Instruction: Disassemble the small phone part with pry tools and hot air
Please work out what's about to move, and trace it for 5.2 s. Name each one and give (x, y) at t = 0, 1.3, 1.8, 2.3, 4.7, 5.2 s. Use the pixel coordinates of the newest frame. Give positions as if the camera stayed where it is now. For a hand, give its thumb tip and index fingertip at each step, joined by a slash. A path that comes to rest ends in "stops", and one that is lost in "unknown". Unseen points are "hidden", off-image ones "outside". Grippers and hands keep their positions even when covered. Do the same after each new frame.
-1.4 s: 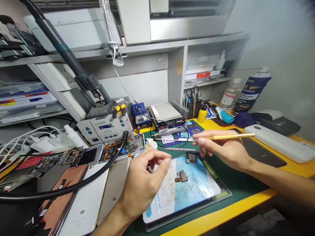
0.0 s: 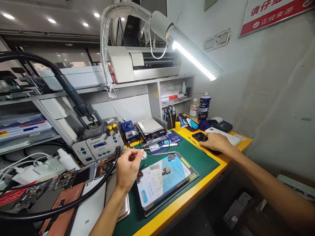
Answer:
gold-handled craft knife: (195, 145) (195, 145) (195, 145) (195, 145) (195, 145) (189, 145)
black smartphone: (204, 141) (215, 135) (211, 139) (208, 142) (211, 142) (211, 142)
right hand: (204, 142)/(208, 141) (216, 126)/(210, 143) unknown

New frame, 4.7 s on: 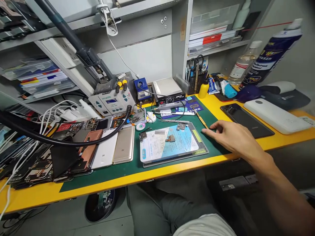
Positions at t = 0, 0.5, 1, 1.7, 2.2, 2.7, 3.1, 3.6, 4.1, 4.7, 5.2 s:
gold-handled craft knife: (201, 119) (210, 118) (205, 114) (188, 109) (195, 107) (198, 105) (197, 107) (197, 106) (194, 107) (205, 95) (204, 94)
right hand: (206, 130)/(212, 132) (219, 122)/(223, 122) (208, 110)/(209, 108) (186, 115)/(195, 118) (191, 108)/(199, 112) (193, 107)/(202, 112) (193, 108)/(202, 111) (193, 108)/(202, 113) (190, 117)/(202, 119) (189, 102)/(196, 111) (188, 103)/(194, 110)

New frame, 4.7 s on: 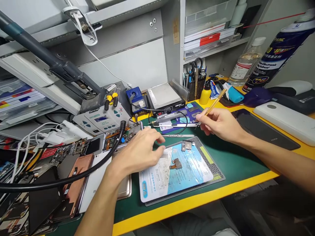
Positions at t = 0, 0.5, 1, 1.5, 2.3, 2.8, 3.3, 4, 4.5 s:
gold-handled craft knife: (212, 108) (211, 108) (207, 108) (202, 128) (215, 136) (210, 127) (205, 129) (198, 135) (198, 139)
thin metal razor blade: hidden hidden hidden hidden (166, 143) (171, 149) (173, 151) stops
left hand: (160, 145)/(164, 145) (161, 150)/(164, 152) (160, 148)/(164, 154) (161, 147)/(162, 148) (165, 140)/(161, 148) (171, 145)/(171, 150) (172, 147)/(172, 149) stops
right hand: (192, 117)/(202, 126) (192, 118)/(200, 125) (189, 119)/(194, 125) (183, 139)/(189, 148) (192, 144)/(188, 143) (189, 136)/(190, 138) (188, 137)/(189, 140) (182, 147)/(183, 149) (182, 150)/(184, 151)

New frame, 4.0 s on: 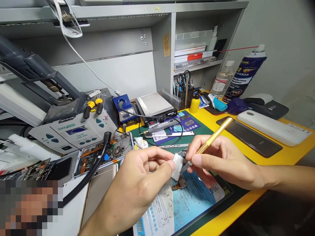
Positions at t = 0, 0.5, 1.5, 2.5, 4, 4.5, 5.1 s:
gold-handled craft knife: (208, 143) (209, 148) (204, 148) (209, 140) (211, 152) (219, 122) (205, 131)
thin metal razor blade: (177, 167) (177, 166) (177, 165) (177, 165) (177, 164) (161, 145) (158, 144)
left hand: (179, 160)/(178, 164) (181, 160)/(178, 162) (180, 160)/(178, 162) (179, 160)/(176, 161) (179, 160)/(178, 165) (163, 146)/(160, 148) (158, 144)/(157, 149)
right hand: (192, 159)/(191, 162) (194, 163)/(193, 164) (190, 162)/(190, 165) (192, 156)/(192, 159) (188, 174)/(187, 177) (194, 130)/(193, 131) (201, 128)/(192, 128)

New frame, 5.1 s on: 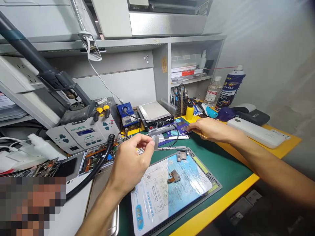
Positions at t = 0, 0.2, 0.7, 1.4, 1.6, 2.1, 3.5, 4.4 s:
gold-handled craft knife: (196, 133) (187, 131) stops
thin metal razor blade: (156, 142) (157, 144) (175, 160) (176, 152) (178, 155) (184, 145) (169, 170) (167, 172)
small phone part with orange flex cable: (174, 176) (174, 176) (174, 176) (175, 176) (172, 178) (171, 178) (166, 178) (165, 181)
left hand: (156, 141)/(155, 146) (158, 142)/(156, 147) (174, 159)/(174, 166) (177, 174)/(172, 180) (172, 179)/(171, 183) (163, 178)/(173, 181) (171, 205)/(172, 191) (172, 203)/(173, 194)
right hand: (194, 132)/(186, 132) (198, 132)/(186, 132) (180, 167)/(170, 157) (177, 154)/(178, 152) (179, 159)/(181, 156) (184, 150)/(188, 145) (174, 172)/(173, 174) (175, 175)/(171, 173)

